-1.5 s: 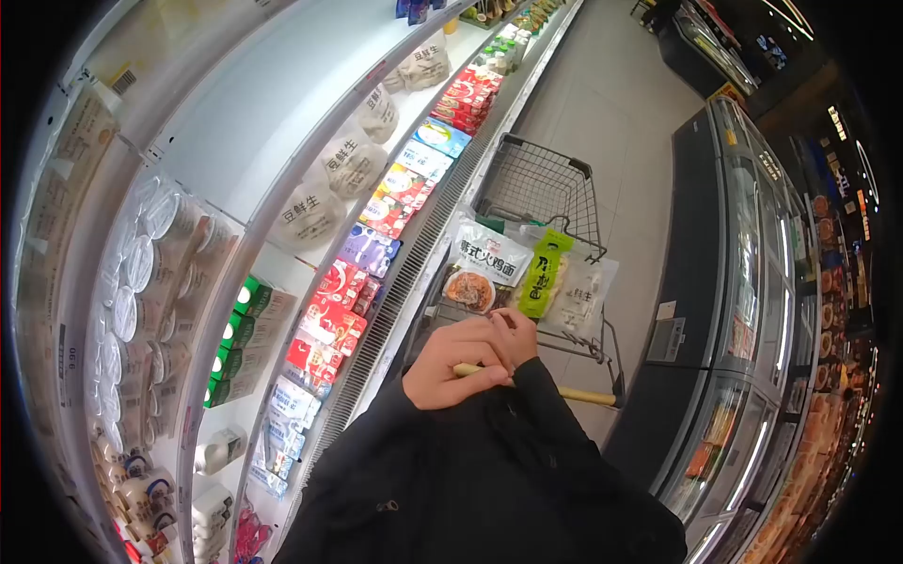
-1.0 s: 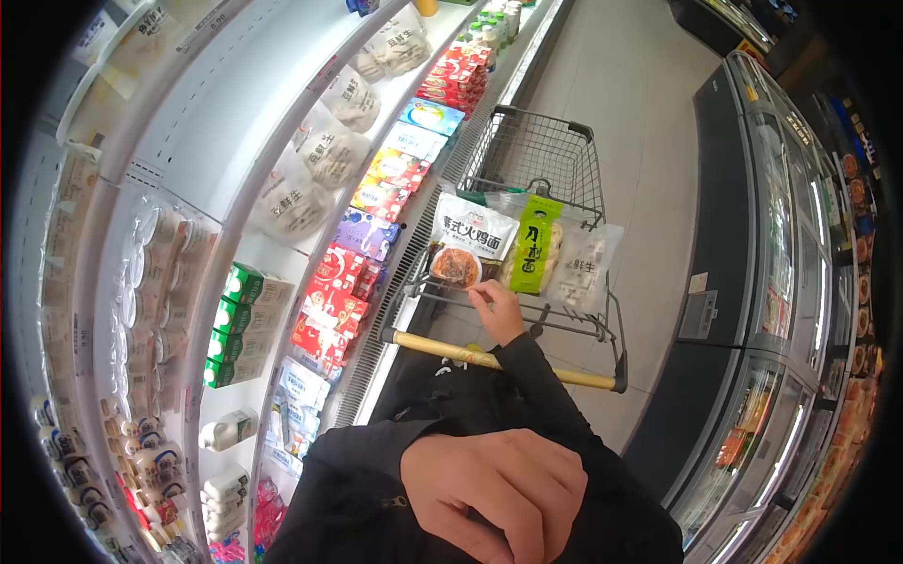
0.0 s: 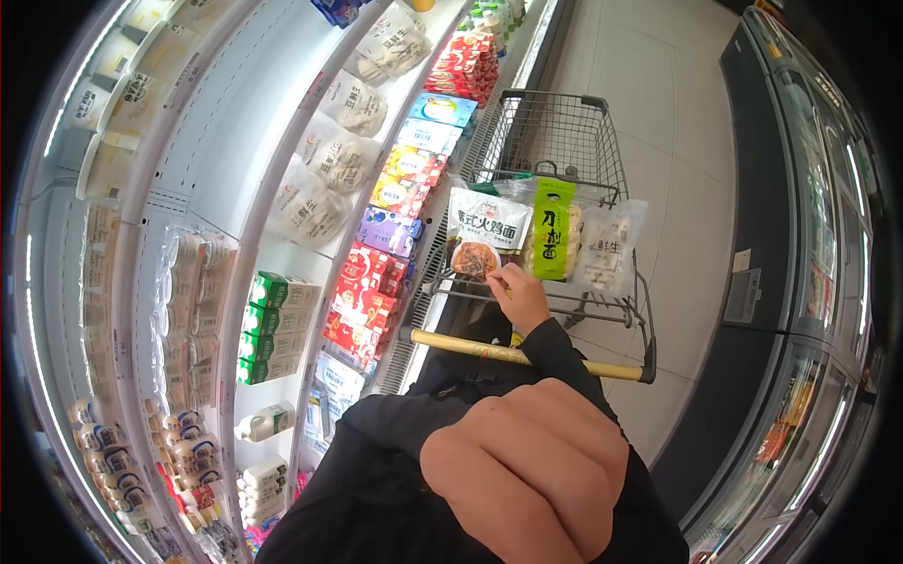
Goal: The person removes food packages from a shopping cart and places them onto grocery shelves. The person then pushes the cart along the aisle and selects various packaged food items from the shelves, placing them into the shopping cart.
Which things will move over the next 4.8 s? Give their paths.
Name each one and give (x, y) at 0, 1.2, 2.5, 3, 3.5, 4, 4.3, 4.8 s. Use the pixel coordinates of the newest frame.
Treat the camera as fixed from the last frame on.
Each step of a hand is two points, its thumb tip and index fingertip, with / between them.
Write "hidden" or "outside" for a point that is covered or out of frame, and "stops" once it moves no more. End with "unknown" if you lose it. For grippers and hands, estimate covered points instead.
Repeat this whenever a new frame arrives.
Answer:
metal shopping cart with yellow handle: (546, 233) (531, 117) (481, 15) stops
translucent white soy milk bag: (610, 247) (610, 247) (622, 174) (623, 152) (627, 132) (617, 106) (646, 95) (629, 96)
left hand: (565, 559)/(572, 541) (479, 37)/(510, 29) (601, 174)/(594, 175) (601, 159)/(594, 162) (611, 138)/(595, 128) (627, 97)/(614, 87) (655, 99)/(658, 87) (611, 71)/(601, 65)
right hand: (493, 279)/(494, 279) (530, 172)/(530, 171) (633, 170)/(643, 168) (637, 144)/(644, 151) (662, 131)/(666, 134) (641, 111)/(633, 110) (642, 99)/(620, 96) (627, 110)/(611, 111)

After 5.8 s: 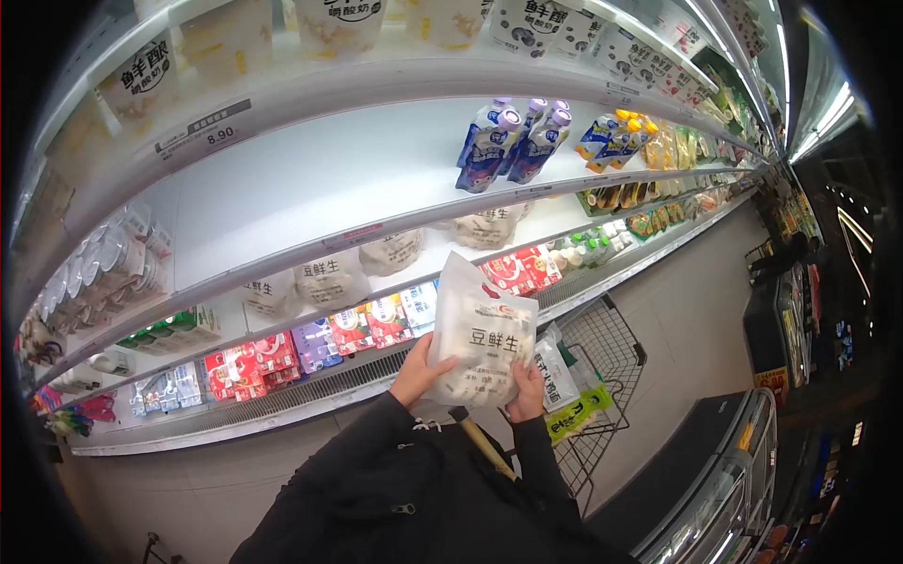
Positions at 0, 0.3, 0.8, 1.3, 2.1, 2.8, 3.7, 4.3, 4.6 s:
metal shopping cart with yellow handle: (567, 381) (567, 381) (567, 381) (567, 381) (560, 342) (582, 375) (623, 372) (648, 367) (658, 361)
translucent white soy milk bag: (483, 336) (438, 315) (435, 270) (432, 252) (443, 236) stops
left hand: (457, 361)/(447, 334) (406, 330)/(404, 315) (413, 294)/(409, 269) (418, 264)/(404, 239) (513, 336)/(505, 346) (514, 438)/(517, 425) (567, 411)/(561, 403) (580, 387)/(572, 383) (589, 373)/(584, 370)
right hand: (519, 361)/(512, 349) (488, 328)/(475, 319) (466, 269)/(464, 256) (450, 253)/(460, 227) (525, 329)/(524, 324) (551, 439)/(546, 450) (567, 426)/(561, 436) (586, 408)/(580, 421) (595, 399)/(589, 413)

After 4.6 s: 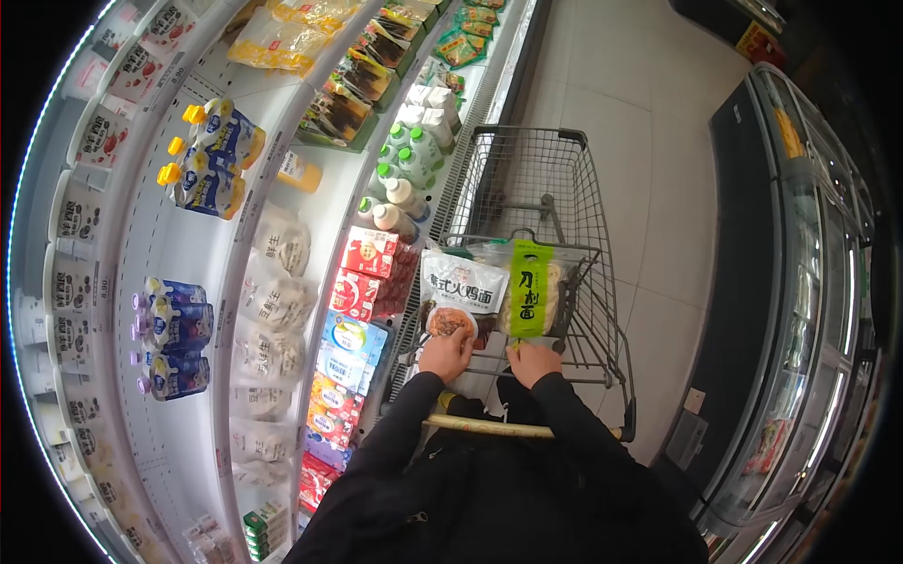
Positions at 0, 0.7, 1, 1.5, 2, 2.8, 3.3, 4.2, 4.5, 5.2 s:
metal shopping cart with yellow handle: (522, 271) (531, 248) (536, 228) (544, 183) (550, 151) (568, 120) (567, 108) (570, 67) (568, 56) (578, 46)
left hand: (471, 338)/(463, 339) (476, 317)/(469, 316) (485, 293)/(477, 291) (499, 242)/(495, 237) (509, 208)/(504, 208) (526, 166)/(521, 168) (531, 144)/(526, 147) (539, 96)/(532, 98) (535, 81)/(525, 83) (539, 66)/(530, 74)
right hand: (510, 350)/(523, 361) (516, 325)/(529, 336) (524, 301)/(536, 311) (539, 246)/(550, 259) (552, 207)/(558, 221) (568, 164)/(573, 175) (570, 144)/(576, 155) (574, 93)/(579, 103) (573, 83)/(579, 93) (605, 75)/(614, 88)

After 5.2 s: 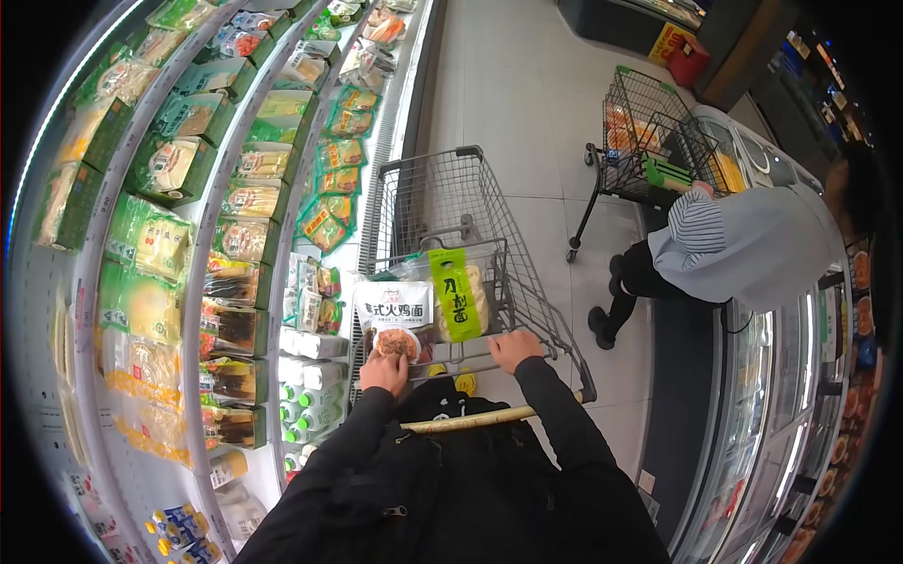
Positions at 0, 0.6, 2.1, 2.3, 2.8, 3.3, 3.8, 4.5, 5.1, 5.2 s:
metal shopping cart with yellow handle: (454, 282) (460, 234) (456, 133) (455, 120) (455, 97) (454, 78) (452, 66) (452, 46) (449, 33) (450, 31)
left hand: (405, 357)/(398, 364) (408, 308)/(403, 316) (423, 178)/(418, 187) (424, 163)/(419, 172) (424, 134)/(419, 142) (423, 111)/(418, 119) (422, 95)/(418, 103) (425, 70)/(421, 76) (427, 52)/(423, 59) (427, 50)/(424, 56)
right hand: (491, 340)/(503, 348) (499, 293)/(509, 305) (500, 167)/(509, 178) (499, 155)/(509, 166) (494, 124)/(503, 134) (490, 101)/(498, 111) (485, 88)/(492, 97) (482, 63)/(488, 70) (479, 46)/(486, 52) (480, 44)/(485, 50)

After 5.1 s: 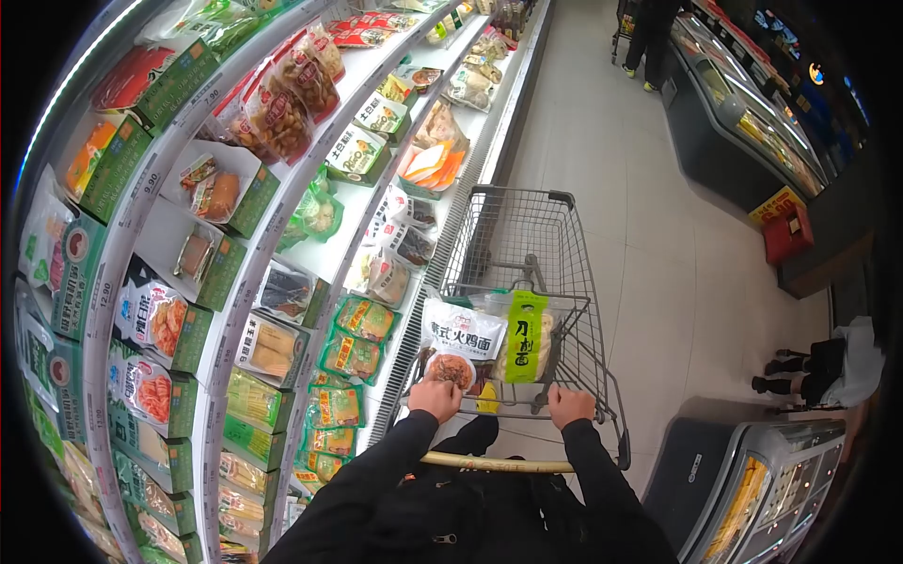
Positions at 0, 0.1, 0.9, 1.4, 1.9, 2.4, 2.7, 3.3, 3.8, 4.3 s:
metal shopping cart with yellow handle: (516, 319) (520, 311) (537, 252) (545, 215) (553, 180) (557, 157) (558, 146) (562, 120) (563, 101) (564, 89)
left hand: (457, 387)/(449, 391) (459, 378)/(451, 383) (479, 319)/(470, 326) (492, 277)/(484, 286) (504, 235)/(496, 244) (512, 209)/(504, 217) (516, 194)/(509, 202) (527, 159)/(520, 169) (535, 136)/(528, 144) (539, 119)/(532, 128)
right hand: (554, 387)/(560, 399) (558, 378)/(562, 391) (575, 319)/(580, 334) (582, 280)/(588, 295) (589, 240)/(594, 254) (592, 214)/(598, 227) (594, 200)/(600, 212) (597, 168)/(603, 180) (599, 144)/(605, 155) (599, 129)/(603, 138)

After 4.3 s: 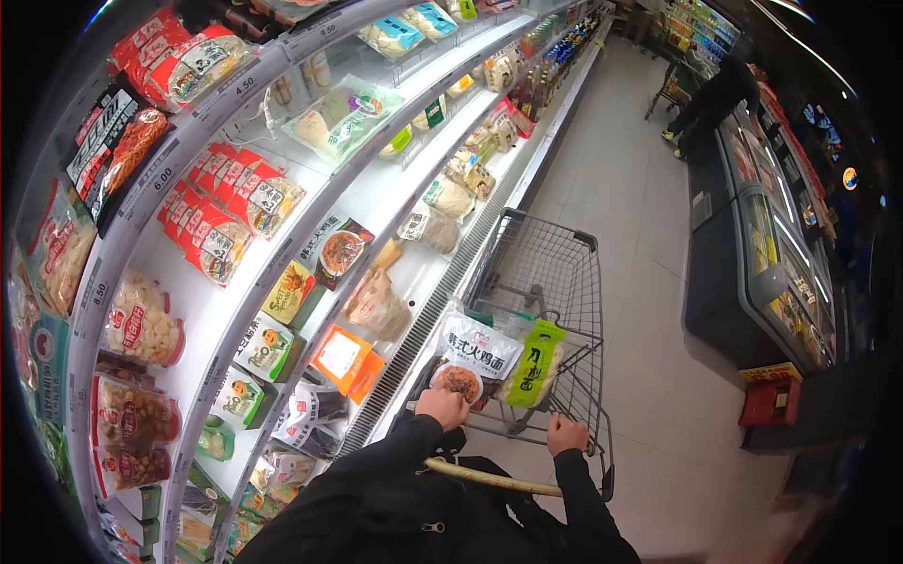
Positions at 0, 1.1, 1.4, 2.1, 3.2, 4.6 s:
metal shopping cart with yellow handle: (528, 345) (545, 303) (547, 298) (542, 288) stops
white Korean spicy noodle packet: (471, 361) (501, 307) (502, 298) (523, 300) (446, 285) (339, 249)
left hand: (465, 401)/(453, 405) (489, 329)/(478, 311) (487, 310)/(468, 284) (493, 297)/(483, 279) (431, 331)/(415, 298) (327, 264)/(325, 268)
right hand: (556, 416)/(557, 426) (574, 364)/(578, 375) (561, 359)/(566, 362) (527, 331)/(535, 316) (501, 271)/(507, 277) (463, 324)/(465, 309)

